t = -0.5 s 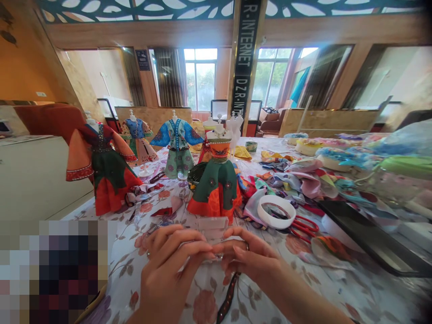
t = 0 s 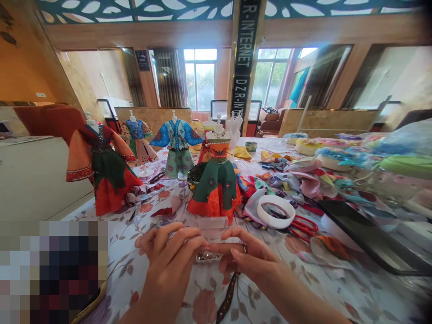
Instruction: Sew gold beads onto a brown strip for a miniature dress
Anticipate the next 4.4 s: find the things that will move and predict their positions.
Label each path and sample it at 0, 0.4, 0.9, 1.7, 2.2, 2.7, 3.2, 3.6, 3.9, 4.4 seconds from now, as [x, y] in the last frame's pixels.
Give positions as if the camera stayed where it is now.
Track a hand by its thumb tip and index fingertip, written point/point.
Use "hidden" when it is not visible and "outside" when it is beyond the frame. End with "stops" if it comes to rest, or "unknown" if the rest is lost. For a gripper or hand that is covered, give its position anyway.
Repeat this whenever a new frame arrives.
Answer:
left hand: [198, 241]/[206, 245] [197, 237]/[206, 247] [199, 241]/[208, 246] [195, 262]/[201, 257] [194, 254]/[203, 249] [204, 237]/[203, 251] [198, 236]/[200, 249] [199, 235]/[199, 237] [201, 239]/[194, 235] [200, 245]/[198, 244]
right hand: [230, 252]/[223, 240] [231, 248]/[225, 238] [231, 248]/[225, 239] [232, 250]/[227, 239] [231, 250]/[225, 242] [231, 244]/[225, 237] [231, 246]/[225, 240] [231, 244]/[225, 238] [233, 245]/[226, 238] [233, 248]/[227, 237]

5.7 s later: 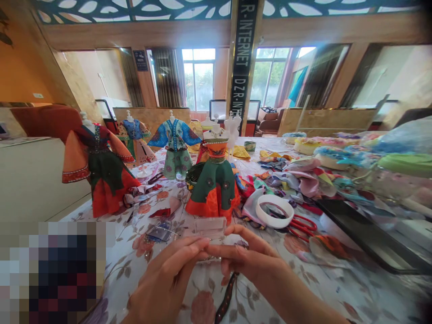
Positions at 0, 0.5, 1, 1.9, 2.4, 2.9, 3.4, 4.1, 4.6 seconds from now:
left hand: [195, 254]/[199, 246] [201, 240]/[197, 240] [204, 238]/[196, 231] [200, 241]/[207, 252] [200, 240]/[205, 253] [201, 241]/[203, 241] [199, 244]/[209, 252] [191, 255]/[205, 261] [192, 275]/[207, 269]
right hand: [233, 249]/[227, 236] [232, 247]/[225, 235] [232, 255]/[226, 241] [231, 253]/[225, 239] [229, 253]/[224, 240] [230, 251]/[225, 240] [231, 257]/[223, 240] [233, 244]/[228, 233] [226, 265]/[211, 262]

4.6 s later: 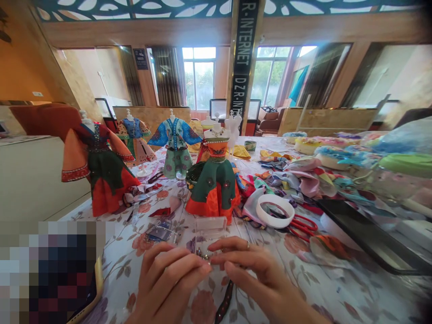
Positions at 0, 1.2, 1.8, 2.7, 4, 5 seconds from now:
left hand: [192, 275]/[207, 269] [193, 279]/[207, 268] [202, 254]/[213, 264] [209, 253]/[212, 261] [206, 248]/[213, 260] [222, 265]/[224, 263]
right hand: [227, 265]/[211, 263] [231, 271]/[212, 264] [232, 272]/[214, 263] [228, 251]/[219, 260] [227, 259]/[213, 249] [226, 256]/[226, 261]

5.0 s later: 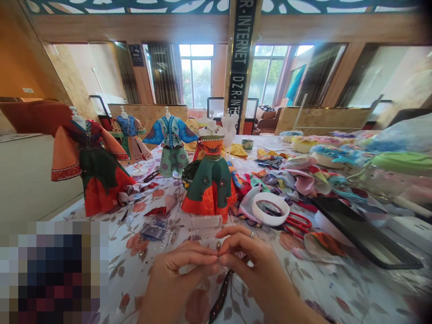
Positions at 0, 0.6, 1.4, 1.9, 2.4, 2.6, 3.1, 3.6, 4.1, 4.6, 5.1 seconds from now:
brown fabric strip with gold beads: [222, 294] [222, 294] [225, 289] [232, 273] [231, 275] [231, 275] [230, 276] [230, 277] [223, 282] [216, 275] [215, 276]
left hand: [216, 264]/[218, 262] [220, 262]/[223, 260] [249, 302]/[236, 280] [253, 317]/[233, 282] [256, 323]/[236, 280] [255, 320]/[233, 283] [253, 319]/[230, 289] [247, 306]/[231, 288] [244, 303]/[220, 307] [220, 279]/[207, 278] [225, 281]/[208, 272]
right hand: [221, 255]/[220, 260] [228, 251]/[226, 260] [238, 251]/[236, 259] [236, 260]/[233, 267] [239, 263]/[235, 274] [238, 263]/[234, 274] [242, 265]/[236, 277] [244, 268]/[234, 271] [240, 267]/[234, 275] [233, 266]/[230, 271] [235, 267]/[222, 257]

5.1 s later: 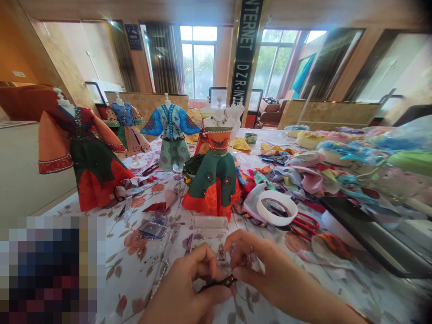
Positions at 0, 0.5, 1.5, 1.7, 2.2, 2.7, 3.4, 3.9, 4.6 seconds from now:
brown fabric strip with gold beads: [219, 283] [218, 280] [231, 283] [230, 281] [224, 296] [226, 297] [220, 299] [224, 299] [224, 299]
white tape roll: [277, 208] [277, 208] [277, 208] [277, 208] [277, 208] [277, 208] [276, 207] [271, 207] [226, 239]
left hand: [229, 287]/[211, 277] [229, 294]/[214, 271] [227, 285]/[214, 275] [219, 287]/[213, 276] [205, 307]/[210, 286] [194, 305]/[202, 294] [211, 271]/[205, 288] [224, 269]/[218, 289] [219, 275]/[234, 274]
right hand: [240, 271]/[226, 260] [236, 267]/[233, 262] [235, 272]/[231, 275] [238, 274]/[232, 275] [243, 289]/[236, 287] [232, 275]/[231, 281] [281, 222]/[269, 220] [292, 209]/[275, 202] [243, 276]/[234, 254]

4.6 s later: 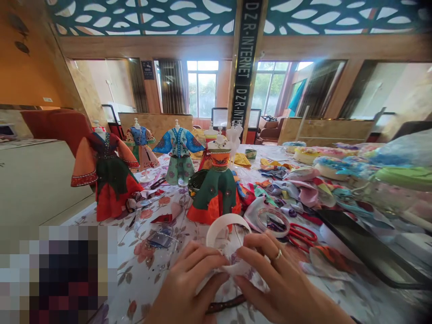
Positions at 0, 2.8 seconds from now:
right hand: [242, 274]/[235, 255] [244, 263]/[247, 261]

